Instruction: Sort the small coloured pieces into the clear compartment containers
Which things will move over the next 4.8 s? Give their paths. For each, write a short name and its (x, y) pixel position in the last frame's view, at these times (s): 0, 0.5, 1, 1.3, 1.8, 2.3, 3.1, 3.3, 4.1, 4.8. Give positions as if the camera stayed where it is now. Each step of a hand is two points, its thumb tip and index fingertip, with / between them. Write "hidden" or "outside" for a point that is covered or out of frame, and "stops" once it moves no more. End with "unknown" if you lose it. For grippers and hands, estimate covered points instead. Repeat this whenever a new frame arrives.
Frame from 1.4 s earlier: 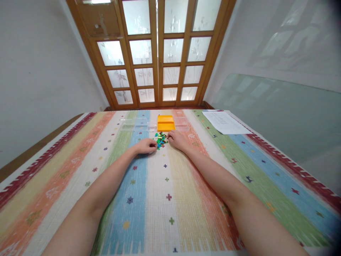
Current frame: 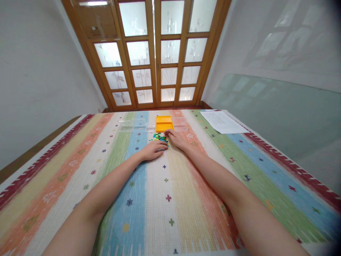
pile of small coloured pieces: (161, 139) (158, 138) (157, 139) (157, 139) (154, 139) (151, 138) (156, 141) (159, 141) (159, 140) (157, 140)
left hand: (163, 152)/(169, 149) (153, 142)/(155, 139) (154, 142)/(156, 135) (151, 139)/(154, 134) (149, 137)/(153, 136) (143, 135)/(147, 133) (149, 138)/(150, 134) (154, 140)/(154, 136) (158, 143)/(157, 136) (152, 143)/(153, 135)
right hand: (169, 134)/(164, 134) (162, 141)/(159, 136) (160, 140)/(155, 137) (161, 140)/(155, 137) (157, 140)/(153, 138) (152, 143)/(149, 141) (159, 144)/(156, 135) (160, 148)/(158, 136) (163, 145)/(163, 137) (167, 141)/(167, 138)

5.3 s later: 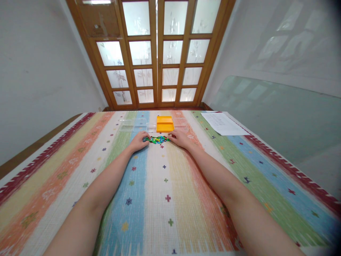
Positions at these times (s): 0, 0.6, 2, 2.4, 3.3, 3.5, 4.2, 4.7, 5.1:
left hand: (148, 142)/(151, 140) (149, 140)/(150, 140) (127, 130)/(130, 129) (130, 132)/(133, 128) (133, 133)/(134, 129) (132, 133)/(132, 127) (142, 136)/(144, 136) (145, 139)/(146, 140) (142, 136)/(143, 135)

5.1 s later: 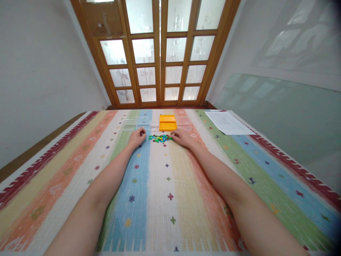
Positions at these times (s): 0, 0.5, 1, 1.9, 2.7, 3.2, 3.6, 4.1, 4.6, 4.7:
left hand: (145, 135)/(146, 134) (133, 126)/(132, 125) (129, 127)/(128, 126) (146, 135)/(148, 134) (156, 142)/(159, 143) (155, 140)/(159, 140) (151, 137)/(155, 136) (149, 135)/(153, 134) (146, 133)/(150, 131) (144, 132)/(147, 130)
right hand: (171, 136)/(171, 136) (171, 136)/(171, 136) (171, 136)/(171, 137) (163, 140)/(161, 139) (169, 136)/(169, 138) (168, 141)/(165, 140) (168, 141)/(166, 141) (168, 140)/(167, 140) (170, 137)/(168, 139) (170, 137)/(167, 139)

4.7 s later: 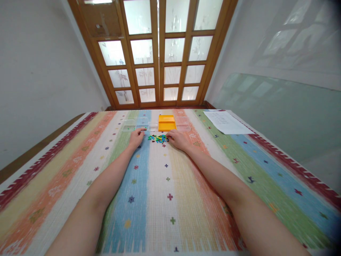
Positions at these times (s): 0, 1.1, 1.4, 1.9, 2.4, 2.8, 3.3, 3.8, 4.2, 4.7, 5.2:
small green piece: (144, 131) (130, 127) (131, 126) (130, 128) stops
left hand: (143, 133)/(146, 130) (132, 130)/(131, 125) (133, 130)/(133, 125) (135, 131)/(135, 126) (141, 133)/(143, 129) stops
right hand: (169, 137)/(166, 139) (168, 139)/(165, 140) (171, 139)/(168, 141) (169, 141)/(167, 140) (167, 139)/(167, 139) (169, 135)/(168, 136) (172, 133)/(170, 134) (174, 136)/(171, 137) (174, 137)/(171, 137) (174, 137)/(171, 137) (177, 130)/(176, 130)

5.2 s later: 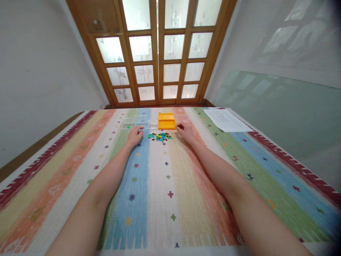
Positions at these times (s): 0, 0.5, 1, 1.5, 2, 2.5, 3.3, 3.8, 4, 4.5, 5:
small blue piece: hidden hidden hidden hidden hidden (171, 137) (182, 125) (189, 124) stops
left hand: (142, 132)/(144, 129) (142, 132)/(144, 129) (142, 132)/(144, 129) (142, 132)/(145, 130) (143, 132)/(145, 130) (143, 132)/(145, 130) (143, 133)/(145, 131) (143, 133)/(145, 131) (143, 134)/(146, 131) (154, 138)/(157, 135) (158, 142)/(163, 139)
right hand: (177, 128)/(176, 128) (190, 123)/(190, 124) (194, 122)/(192, 124) (183, 126)/(182, 129) (175, 139)/(174, 138) (173, 139)/(172, 139) (182, 126)/(181, 126) (191, 123)/(190, 124) (189, 123)/(187, 124) (175, 133)/(173, 135) (174, 133)/(173, 135)

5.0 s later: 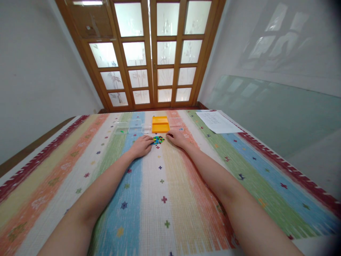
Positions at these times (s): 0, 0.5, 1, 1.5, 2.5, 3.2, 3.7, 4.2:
left hand: (152, 146)/(157, 143) (152, 147)/(157, 142) (150, 143)/(154, 136) (145, 136)/(147, 131) (151, 142)/(155, 140) (154, 145)/(159, 144) (159, 148)/(162, 148) (159, 147)/(160, 147)
right hand: (168, 136)/(167, 138) (168, 136)/(167, 138) (168, 136)/(167, 138) (168, 136)/(167, 138) (165, 141)/(163, 141) (160, 145)/(160, 146) (162, 138)/(163, 140) (162, 139)/(162, 140)

